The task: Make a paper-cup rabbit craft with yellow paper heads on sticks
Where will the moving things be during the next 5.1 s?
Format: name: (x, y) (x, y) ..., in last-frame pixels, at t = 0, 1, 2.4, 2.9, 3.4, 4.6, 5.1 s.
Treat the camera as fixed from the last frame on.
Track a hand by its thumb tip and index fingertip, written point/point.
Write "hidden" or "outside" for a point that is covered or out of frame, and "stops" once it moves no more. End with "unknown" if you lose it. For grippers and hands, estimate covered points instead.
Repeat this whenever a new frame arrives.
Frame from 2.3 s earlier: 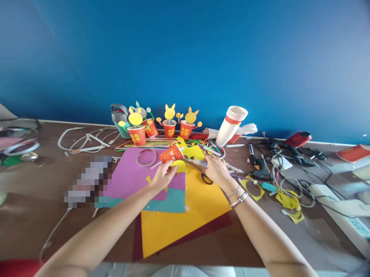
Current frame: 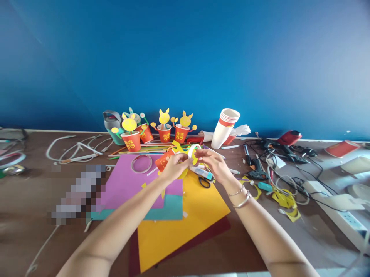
white tape roll: (195, 152) (195, 153) (197, 153) (197, 153) (196, 155) (217, 160) (217, 160)
left hand: (193, 159)/(191, 164) (191, 160)/(195, 153) (189, 157)/(189, 159) (189, 157)/(189, 160) (189, 159)/(189, 161) (188, 158)/(185, 161) (172, 164)/(162, 141)
right hand: (201, 157)/(196, 154) (193, 163)/(199, 170) (196, 160)/(194, 166) (197, 160)/(192, 162) (197, 162)/(194, 168) (192, 161)/(192, 159) (197, 158)/(197, 161)

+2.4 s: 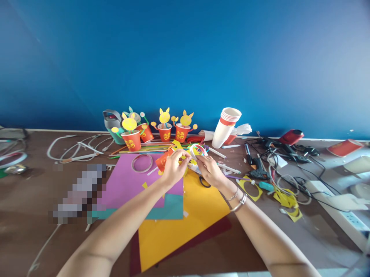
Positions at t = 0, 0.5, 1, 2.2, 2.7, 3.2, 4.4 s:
red paper cup with green straws: (163, 162) (163, 162) (163, 162) hidden (171, 157) (181, 162) (185, 164)
white tape roll: (198, 152) (197, 153) (197, 155) (217, 160) stops
left hand: (190, 157)/(189, 159) (189, 157)/(189, 160) (190, 158)/(190, 161) (188, 158)/(186, 160) (172, 164)/(163, 140) (180, 173)/(178, 144) (184, 173)/(182, 144)

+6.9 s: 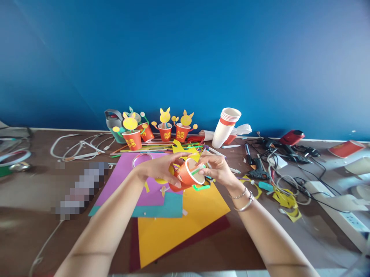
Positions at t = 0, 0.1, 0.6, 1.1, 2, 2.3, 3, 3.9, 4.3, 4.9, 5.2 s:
red paper cup with green straws: (186, 175) (185, 174) (188, 162) (188, 159) (189, 161) (187, 156) (188, 157) (189, 159) (189, 159) (184, 156) (183, 154)
left hand: (181, 187)/(192, 154) (182, 184)/(191, 152) (187, 173)/(188, 141) (184, 170)/(188, 143) (191, 172)/(185, 158) (190, 166)/(182, 151) (187, 164)/(183, 151) (188, 168)/(184, 154) (188, 168)/(184, 153) (188, 162)/(186, 150) (191, 152)/(189, 148)
right hand: (198, 172)/(197, 167) (198, 171)/(195, 162) (199, 158)/(198, 158) (200, 156)/(196, 156) (198, 157)/(196, 159) (198, 157)/(200, 150) (197, 155)/(194, 159) (199, 158)/(194, 159) (199, 159)/(195, 160) (209, 151)/(211, 158) (195, 164)/(193, 163)

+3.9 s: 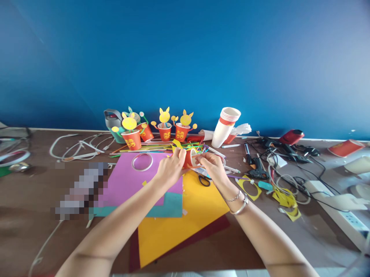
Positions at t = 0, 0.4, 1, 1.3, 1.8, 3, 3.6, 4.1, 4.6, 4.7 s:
red paper cup with green straws: (189, 158) (189, 159) (183, 156) (183, 153) (183, 163) (189, 174) stops
round yellow paper head: hidden hidden hidden hidden (190, 160) (201, 158) (202, 155) (203, 158) (206, 160) (205, 161)
left hand: (187, 168)/(183, 153) (187, 168)/(183, 153) (188, 161)/(186, 150) (191, 152)/(188, 148) (192, 162)/(188, 157) (194, 180)/(194, 167) (194, 180)/(194, 167) (194, 183)/(195, 166) (196, 184)/(192, 170) (196, 185)/(191, 170)
right hand: (198, 158)/(194, 159) (199, 158)/(195, 160) (208, 151)/(210, 158) (195, 163)/(193, 163) (196, 159)/(197, 160) (205, 152)/(200, 150) (200, 160)/(199, 148) (202, 162)/(198, 150) (204, 165)/(199, 153) (203, 166)/(199, 153)

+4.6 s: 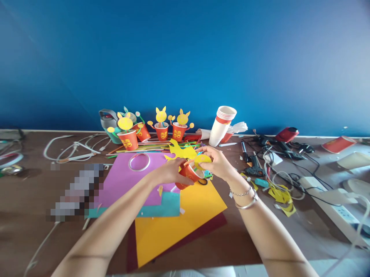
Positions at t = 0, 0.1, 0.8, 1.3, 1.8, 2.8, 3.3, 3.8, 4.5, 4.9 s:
red paper cup with green straws: (188, 175) (188, 175) (188, 171) (187, 160) (184, 164) (184, 164) (183, 165) (183, 166) (183, 164) (180, 166)
round yellow paper head: (202, 159) (202, 160) (198, 154) (185, 139) (178, 144) (177, 146) (177, 147) (177, 147) (179, 143) (176, 146)
left hand: (193, 183)/(189, 169) (193, 184)/(188, 169) (195, 177)/(192, 166) (193, 160)/(190, 155) (182, 149)/(180, 150) (182, 149)/(181, 147) (181, 148)/(181, 147) (181, 148)/(181, 147) (182, 148)/(183, 147) (175, 142)/(178, 145)
right hand: (200, 164)/(196, 152) (199, 165)/(195, 153) (199, 155)/(197, 148) (187, 170)/(190, 156) (184, 174)/(189, 163) (184, 174)/(188, 163) (183, 175)/(187, 164) (182, 176)/(186, 164) (182, 175)/(186, 162) (182, 174)/(184, 166)

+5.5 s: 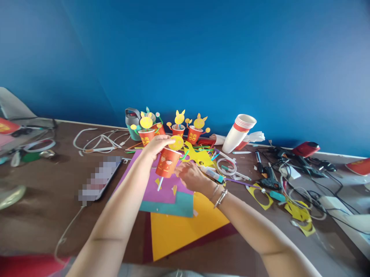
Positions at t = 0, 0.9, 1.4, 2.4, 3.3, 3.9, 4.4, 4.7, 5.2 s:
red paper cup with green straws: (168, 162) (201, 184) stops
small glue bottle: (213, 175) (213, 175) (213, 175) (213, 175) (213, 175) (212, 158) (205, 157) (206, 156) (213, 163)
round yellow paper head: (176, 142) (204, 165) stops
small yellow paper ear: (174, 189) (193, 154) (198, 150) (186, 144) (188, 147) (190, 148) (193, 150) stops
left hand: (178, 141)/(175, 141) (197, 160)/(197, 155) (201, 152)/(197, 153) (191, 147)/(186, 147) (191, 149)/(188, 150) (194, 150)/(193, 152) (197, 150)/(194, 152) stops
right hand: (181, 176)/(176, 176) (200, 155)/(200, 154) (203, 154)/(200, 152) (208, 162)/(202, 163) (213, 172)/(213, 169) (205, 160)/(207, 162) (203, 157)/(202, 161) (203, 155)/(206, 163) (206, 153)/(205, 161)

